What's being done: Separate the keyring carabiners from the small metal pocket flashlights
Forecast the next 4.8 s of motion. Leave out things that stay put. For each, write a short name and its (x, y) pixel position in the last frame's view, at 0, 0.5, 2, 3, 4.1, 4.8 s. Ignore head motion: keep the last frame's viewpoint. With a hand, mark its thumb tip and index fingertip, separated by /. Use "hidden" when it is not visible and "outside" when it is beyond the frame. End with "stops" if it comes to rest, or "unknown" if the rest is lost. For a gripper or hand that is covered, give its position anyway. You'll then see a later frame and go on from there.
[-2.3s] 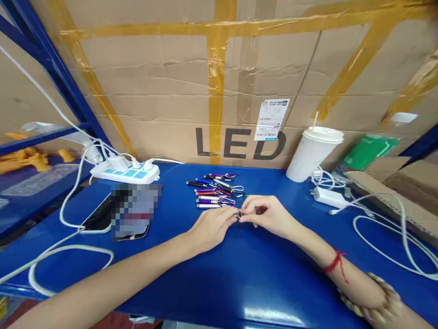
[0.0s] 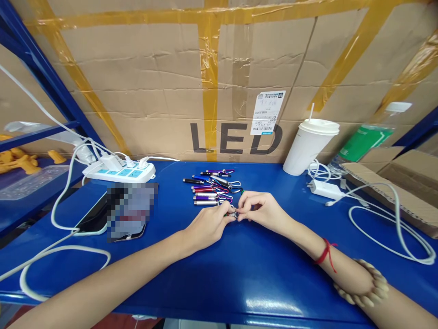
green metal pocket flashlight: (232, 214) (232, 213) (231, 212) (228, 203) (230, 203) (232, 211)
left hand: (231, 216)/(232, 218) (232, 216)/(231, 221) (232, 214)/(235, 214) (230, 204)/(235, 200) (229, 204)/(233, 206) (230, 212)/(238, 217)
right hand: (234, 214)/(242, 220) (233, 215)/(246, 219) (231, 208)/(241, 215) (235, 204)/(232, 203) (238, 206)/(230, 200) (237, 212)/(237, 216)

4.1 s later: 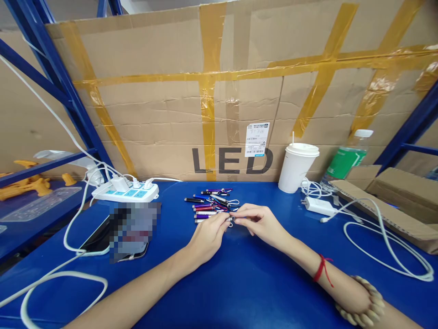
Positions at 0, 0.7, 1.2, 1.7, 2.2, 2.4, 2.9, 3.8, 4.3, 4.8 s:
left hand: (227, 221)/(232, 223) (228, 229)/(236, 234) (230, 226)/(236, 227) (230, 223)/(237, 220) (228, 221)/(234, 214) (227, 221)/(233, 214) (227, 223)/(234, 222) (229, 228)/(231, 231) (230, 224)/(239, 218) (223, 215)/(229, 210)
right hand: (235, 221)/(228, 217) (234, 227)/(235, 233) (235, 227)/(238, 231) (235, 223)/(234, 223) (235, 220)/(229, 217) (237, 218)/(227, 216) (234, 222)/(234, 226) (232, 228)/(242, 232) (233, 220)/(240, 224) (170, 231)/(157, 220)

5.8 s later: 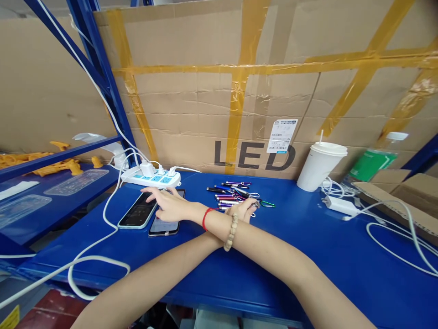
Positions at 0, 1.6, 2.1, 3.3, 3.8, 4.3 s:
left hand: (254, 207)/(258, 204) (247, 205)/(253, 202) (254, 208)/(258, 211) (257, 218)/(258, 218) (257, 214)/(257, 217) (258, 214)/(260, 212)
right hand: (160, 212)/(141, 193) (232, 206)/(221, 201) (261, 206)/(256, 203) (259, 215)/(272, 220) (259, 215)/(269, 218) (261, 213)/(268, 217)

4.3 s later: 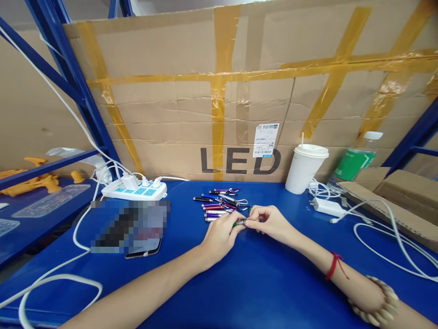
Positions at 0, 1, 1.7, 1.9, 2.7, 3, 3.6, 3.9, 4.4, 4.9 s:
left hand: (242, 224)/(245, 222) (239, 220)/(246, 219) (241, 226)/(244, 227) (243, 229)/(242, 230) (242, 228)/(242, 231) (245, 227)/(243, 229) (243, 223)/(247, 224) (241, 220)/(244, 223) (243, 222)/(248, 221) (245, 225)/(252, 224)
right hand: (244, 224)/(253, 227) (245, 220)/(243, 221) (244, 225)/(249, 230) (244, 230)/(249, 233) (242, 226)/(255, 233) (243, 223)/(254, 227) (244, 217)/(251, 222) (251, 210)/(248, 209) (249, 221)/(246, 221) (252, 225)/(255, 228)

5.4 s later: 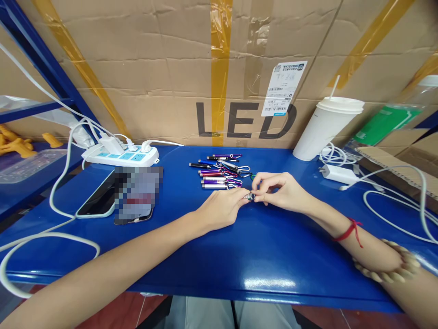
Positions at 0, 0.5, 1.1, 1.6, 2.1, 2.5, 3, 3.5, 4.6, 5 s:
green metal pocket flashlight: (248, 196) (247, 196) (245, 191) (245, 189) (243, 188) (242, 187) (246, 195) (243, 193) (245, 195) (242, 190)
left hand: (246, 200)/(249, 203) (245, 198)/(251, 198) (245, 194)/(250, 189) (246, 192)/(251, 187) (245, 191)/(250, 187) (242, 189)/(246, 188) (246, 198)/(247, 199) (244, 195)/(245, 198) (249, 197)/(250, 195) (246, 192)/(251, 185)
right hand: (254, 201)/(261, 203) (250, 200)/(263, 201) (248, 194)/(257, 196) (250, 193)/(257, 194) (247, 192)/(256, 192) (251, 190)/(248, 184) (253, 201)/(258, 200) (248, 200)/(258, 197) (239, 208)/(242, 208) (243, 203)/(244, 197)

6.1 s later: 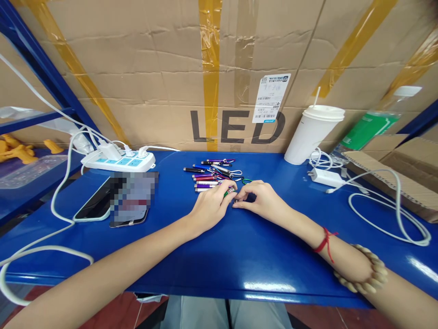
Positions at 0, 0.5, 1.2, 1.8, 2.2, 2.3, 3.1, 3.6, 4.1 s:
green metal pocket flashlight: (229, 192) (230, 191) (230, 190) (231, 189) (231, 189) (230, 189) (233, 190) (235, 198) (234, 199)
small metal keyring link: hidden hidden (238, 184) (237, 185) (244, 179) (242, 179) (239, 188) (240, 198) (239, 201)
left hand: (233, 193)/(236, 190) (233, 192)/(238, 191) (231, 191)/(234, 185) (232, 192)/(235, 184) (232, 191)/(236, 188) (232, 191)/(236, 187) (233, 192)/(240, 189) (234, 200)/(243, 201) (235, 201)/(242, 200)
right hand: (231, 205)/(237, 203) (234, 203)/(236, 201) (240, 184)/(239, 184) (240, 185)/(238, 183) (247, 178)/(242, 174) (246, 179)/(241, 176) (241, 193)/(240, 193) (241, 198)/(241, 205) (238, 203)/(247, 208)

